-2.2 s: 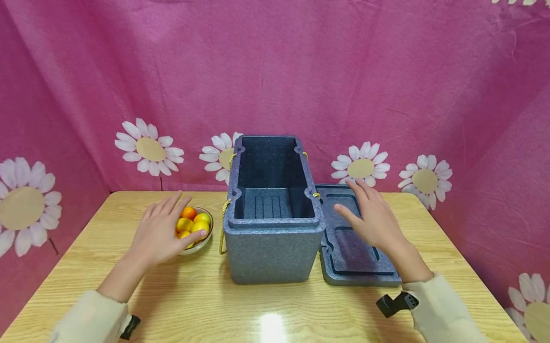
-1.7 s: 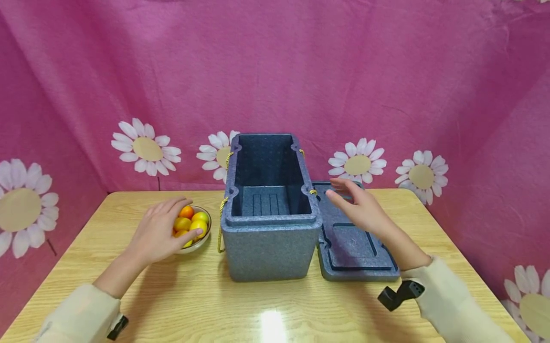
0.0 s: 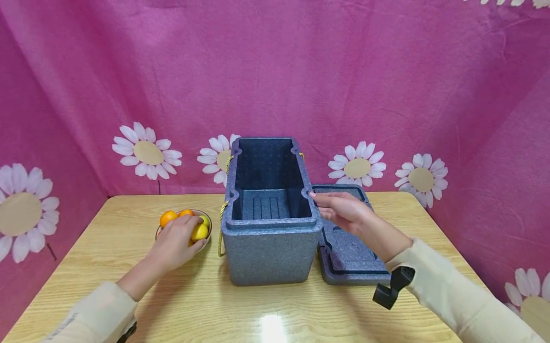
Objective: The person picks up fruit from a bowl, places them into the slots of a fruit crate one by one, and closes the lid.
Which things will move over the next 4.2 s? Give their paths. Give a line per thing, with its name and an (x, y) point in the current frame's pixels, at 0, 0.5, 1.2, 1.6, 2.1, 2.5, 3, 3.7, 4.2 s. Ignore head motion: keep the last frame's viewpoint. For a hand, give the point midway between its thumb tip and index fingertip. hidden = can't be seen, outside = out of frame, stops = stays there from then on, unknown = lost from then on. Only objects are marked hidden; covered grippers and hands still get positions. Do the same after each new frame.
round yellow citrus fruit: (199, 232) (199, 231) (194, 217) (195, 200) (202, 188) (213, 180) (232, 170) (258, 147) (272, 124)
left hand: (210, 228) (211, 228) (206, 214) (206, 199) (212, 186) (222, 178) (238, 168) (262, 146) (275, 124)

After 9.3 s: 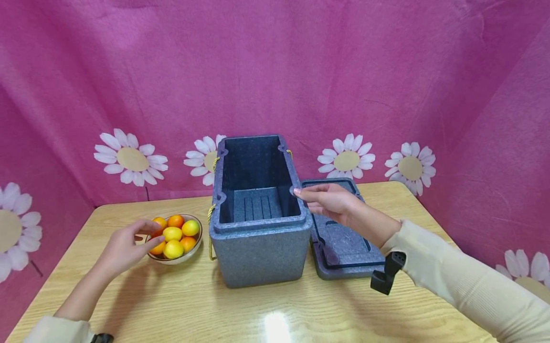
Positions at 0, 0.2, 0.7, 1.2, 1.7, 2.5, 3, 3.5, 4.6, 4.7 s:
orange tangerine: (157, 246) (157, 246) (157, 246) (156, 246) (154, 245) (168, 229) (184, 217) (191, 204) (197, 183) (198, 181)
left hand: (172, 231) (169, 234) (169, 241) (170, 240) (167, 239) (180, 223) (194, 212) (201, 200) (207, 180) (208, 178)

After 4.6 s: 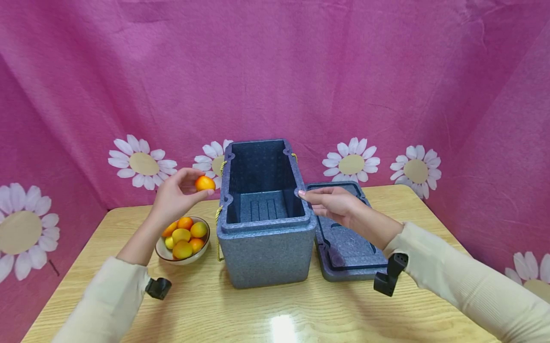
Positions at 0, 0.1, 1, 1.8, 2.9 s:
orange tangerine: (205, 185) (206, 183) (220, 166) (249, 143) (265, 128)
left hand: (215, 182) (216, 181) (229, 165) (258, 143) (269, 127)

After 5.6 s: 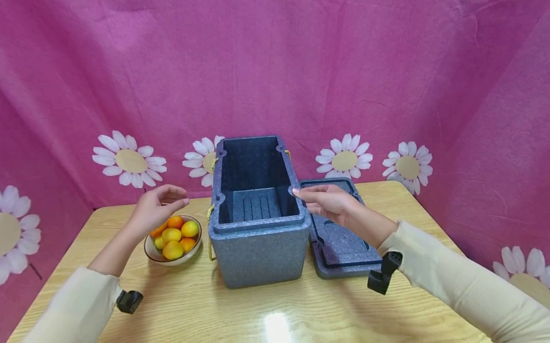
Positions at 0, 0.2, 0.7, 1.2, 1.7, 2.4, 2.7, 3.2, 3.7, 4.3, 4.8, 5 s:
oval yellow citrus fruit: (173, 250) (173, 250) (173, 250) (173, 250) (173, 250) (174, 248) (175, 248) (176, 248) (178, 238) (191, 217) (195, 200) (196, 193)
left hand: (195, 196) (187, 209) (178, 233) (181, 243) (186, 244) (186, 243) (188, 242) (187, 244) (189, 234) (201, 213) (205, 197) (204, 191)

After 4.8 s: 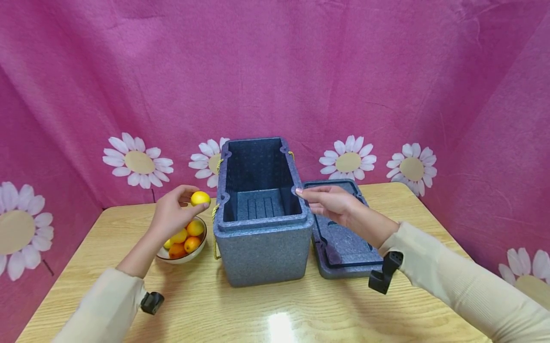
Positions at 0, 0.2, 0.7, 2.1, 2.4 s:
oval yellow citrus fruit: (200, 199) (201, 193) (202, 177) (232, 140) (243, 128)
left hand: (210, 196) (210, 191) (210, 176) (238, 140) (248, 129)

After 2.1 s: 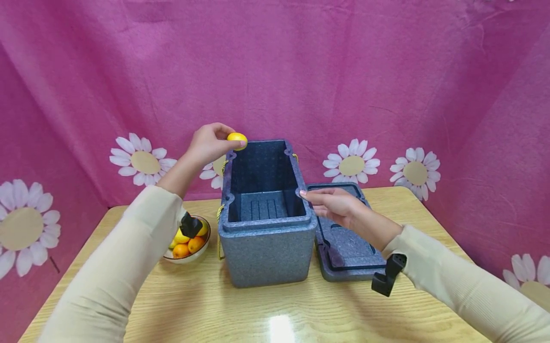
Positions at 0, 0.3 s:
oval yellow citrus fruit: (237, 141) (248, 130)
left hand: (243, 141) (253, 131)

